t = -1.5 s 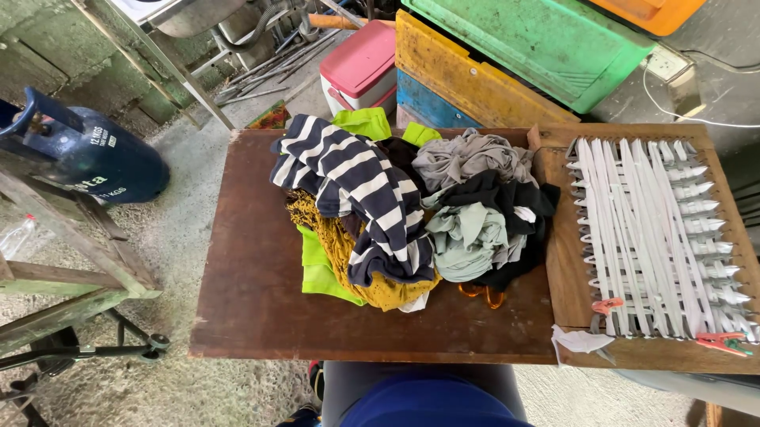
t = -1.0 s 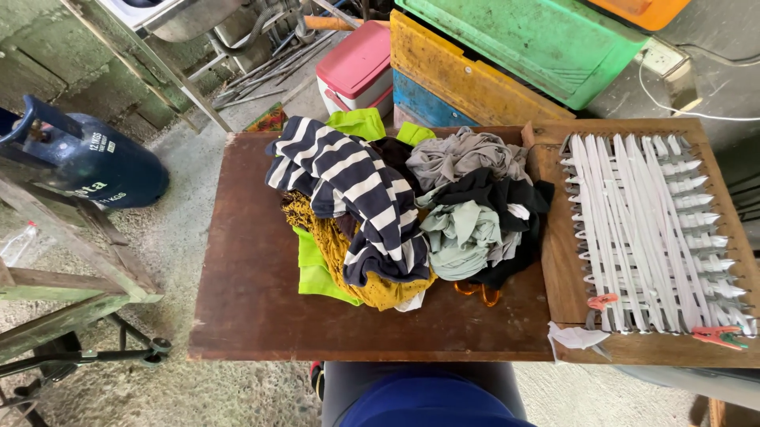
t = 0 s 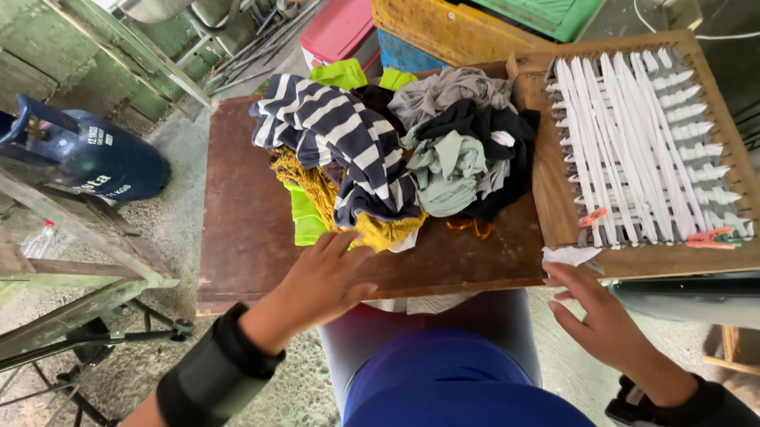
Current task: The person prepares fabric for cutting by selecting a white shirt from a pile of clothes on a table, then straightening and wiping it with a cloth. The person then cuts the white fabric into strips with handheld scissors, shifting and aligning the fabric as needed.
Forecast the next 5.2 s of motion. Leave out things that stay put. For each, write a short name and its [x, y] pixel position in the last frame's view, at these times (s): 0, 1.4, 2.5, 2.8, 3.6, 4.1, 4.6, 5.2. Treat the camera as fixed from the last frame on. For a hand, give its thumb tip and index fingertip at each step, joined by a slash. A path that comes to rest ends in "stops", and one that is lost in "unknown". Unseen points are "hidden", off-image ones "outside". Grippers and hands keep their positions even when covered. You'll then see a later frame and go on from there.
pile of clothes with navy striped shirt: [340, 160] [340, 160] [340, 156] [334, 148] [310, 142] [308, 136] [319, 141] [266, 154]
left hand: [371, 287]/[368, 252] [397, 189]/[395, 155] [383, 140]/[391, 129] [375, 145]/[412, 104] [337, 135]/[346, 126] [299, 122]/[257, 94] [315, 143]/[280, 134] [277, 128]/[232, 95]
right hand: [554, 304]/[546, 264] [658, 255]/[657, 228] outside [599, 101]/[581, 66] [469, 129]/[470, 92] [355, 119]/[368, 88] [325, 124]/[351, 117] outside

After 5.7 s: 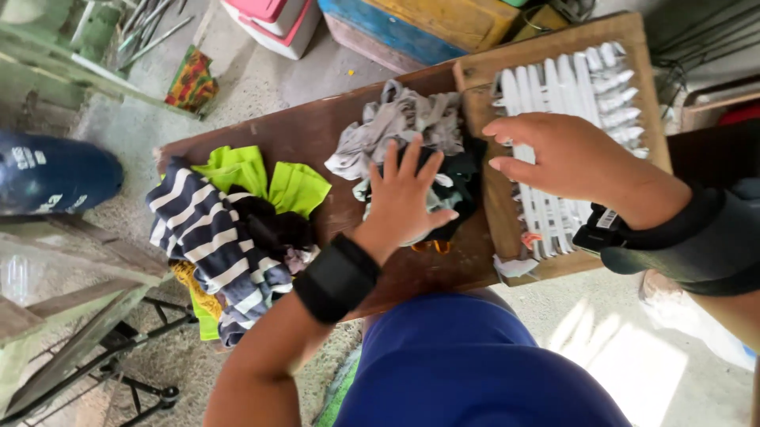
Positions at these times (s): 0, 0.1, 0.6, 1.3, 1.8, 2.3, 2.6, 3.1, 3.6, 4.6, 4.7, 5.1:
black cloth: [461, 178] [461, 178] [447, 212] [424, 188] [578, 92] [325, 224] [297, 226] stops
white fabric scrap: [453, 184] [453, 184] [453, 184] [453, 184] [368, 235] [360, 251] [362, 242] [345, 222] [346, 167] [290, 223] stops
long gray fabric strip: [394, 125] [394, 125] [394, 125] [394, 125] [394, 125] [394, 125] [394, 125] [394, 125] [394, 125] [394, 125] [388, 152] [435, 173]
left hand: [449, 216]/[439, 154] [452, 206]/[448, 144] [401, 226]/[409, 208] [399, 227]/[382, 195] [379, 245]/[373, 202] [320, 230]/[316, 198] [314, 242]/[283, 208] [344, 245]/[348, 237] [317, 233]/[323, 211] [357, 236]/[329, 202] [383, 235]/[366, 198] [392, 227]/[402, 212]
right hand: [496, 166]/[488, 131] [523, 175]/[513, 140] [572, 184]/[556, 155] [475, 167]/[461, 151] [619, 68]/[585, 49] [396, 234]/[362, 191] [404, 255]/[380, 247] [371, 228]/[344, 218] [389, 184]/[352, 169] [439, 170]/[420, 170] [436, 178]/[423, 178] [520, 152]/[520, 136]

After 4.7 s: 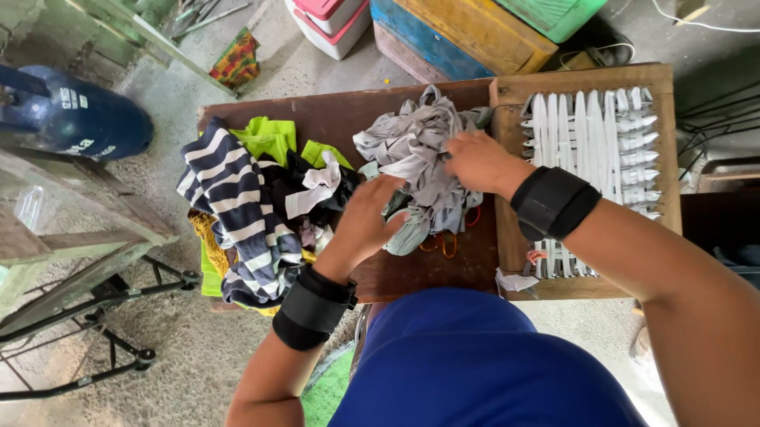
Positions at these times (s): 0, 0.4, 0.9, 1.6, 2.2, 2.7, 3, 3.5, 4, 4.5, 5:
long gray fabric strip: [420, 148] [488, 167] [552, 131] [611, 187] [545, 189] [467, 194] [453, 184] [462, 181] [407, 188] [447, 216] [475, 229]
left hand: [405, 215]/[396, 177] [416, 206]/[427, 195] [305, 181]/[315, 168] [487, 255]/[491, 251] [359, 228]/[357, 246] [425, 215]/[431, 223] [405, 197]/[415, 206] [357, 199]/[367, 217] [349, 182]/[362, 175] [424, 214]/[442, 187] [437, 233]/[461, 215]
right hand: [463, 175]/[451, 173] [550, 148]/[553, 134] outside [669, 147]/[639, 118] [676, 151]/[662, 157] [491, 218]/[471, 163] [449, 211]/[422, 174] [533, 177]/[532, 169] [465, 234]/[444, 220] [462, 231]/[450, 211] [482, 211]/[475, 201]

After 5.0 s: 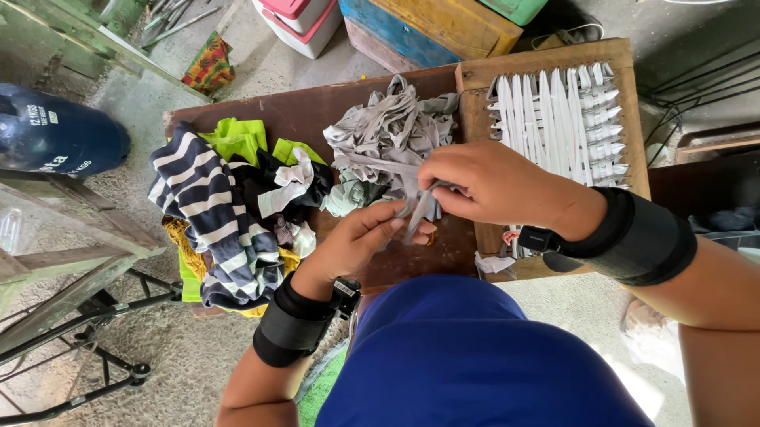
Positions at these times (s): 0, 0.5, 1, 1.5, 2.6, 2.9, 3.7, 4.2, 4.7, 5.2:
long gray fabric strip: [418, 211] [397, 199] [370, 177] [403, 207] [359, 181] [389, 186] [391, 186] [363, 188] [401, 215] [395, 217]
left hand: [397, 221]/[421, 202] [386, 217]/[402, 221] [366, 199]/[372, 154] [394, 222]/[402, 227] [363, 204]/[378, 181] [377, 202]/[395, 168] [377, 204]/[390, 169] [368, 215]/[384, 181] [390, 232]/[406, 230] [393, 230]/[390, 197]
right hand: [436, 195]/[429, 186] [428, 195]/[423, 181] [423, 236]/[425, 221] [420, 210]/[412, 191] [416, 209]/[408, 200] [420, 229]/[418, 220] [419, 235]/[421, 227] [408, 218]/[402, 205] [409, 192]/[406, 177] [417, 228]/[413, 218]

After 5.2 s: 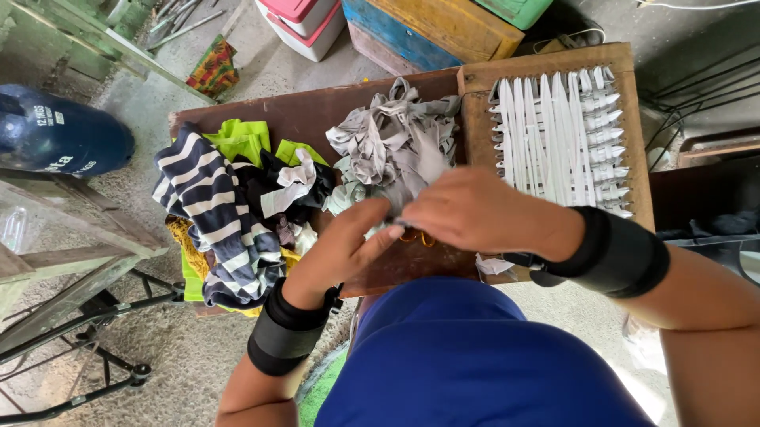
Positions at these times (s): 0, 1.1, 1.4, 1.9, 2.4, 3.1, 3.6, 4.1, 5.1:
long gray fabric strip: [398, 218] [344, 185] [401, 212] [369, 204] [398, 207] [404, 210] [372, 176] [404, 210] [355, 158]
left hand: [396, 230]/[393, 198] [311, 249]/[377, 174] [404, 246]/[410, 207] [386, 237]/[403, 216] [390, 234]/[379, 229] [401, 237]/[390, 222] [376, 211]/[372, 193] [384, 240]/[428, 222] [363, 203]/[379, 155]
right hand: [420, 229]/[415, 219] [424, 238]/[425, 225] [435, 230]/[429, 216] [406, 221]/[402, 210] [431, 189]/[418, 176] [429, 218]/[417, 205] [425, 236]/[417, 222] [415, 202]/[399, 190] [424, 247]/[427, 236]

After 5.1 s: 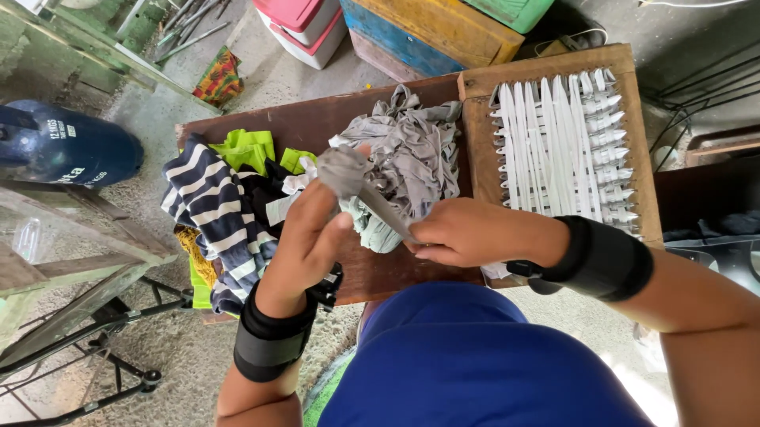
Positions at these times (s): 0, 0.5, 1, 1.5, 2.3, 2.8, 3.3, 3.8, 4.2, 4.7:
long gray fabric strip: [342, 173] [355, 218] [391, 237] [301, 173] [369, 210] [334, 184] [390, 224] [390, 191] [334, 192] [382, 232]
left hand: [350, 219]/[364, 170] [354, 269]/[385, 242] [386, 256]/[396, 246] [332, 217]/[321, 179] [386, 247]/[378, 224] [340, 218]/[356, 177] [378, 246]/[400, 241] [372, 229]/[401, 196] [336, 234]/[362, 197] [374, 268]/[385, 251]
right hand: [417, 256]/[420, 245] [385, 212]/[375, 199] [392, 215]/[385, 200] [437, 225]/[437, 211] [405, 226]/[394, 217] [420, 253]/[410, 242] [403, 208]/[391, 196] [422, 219]/[415, 203] [405, 213]/[397, 204] [388, 203]/[381, 188]

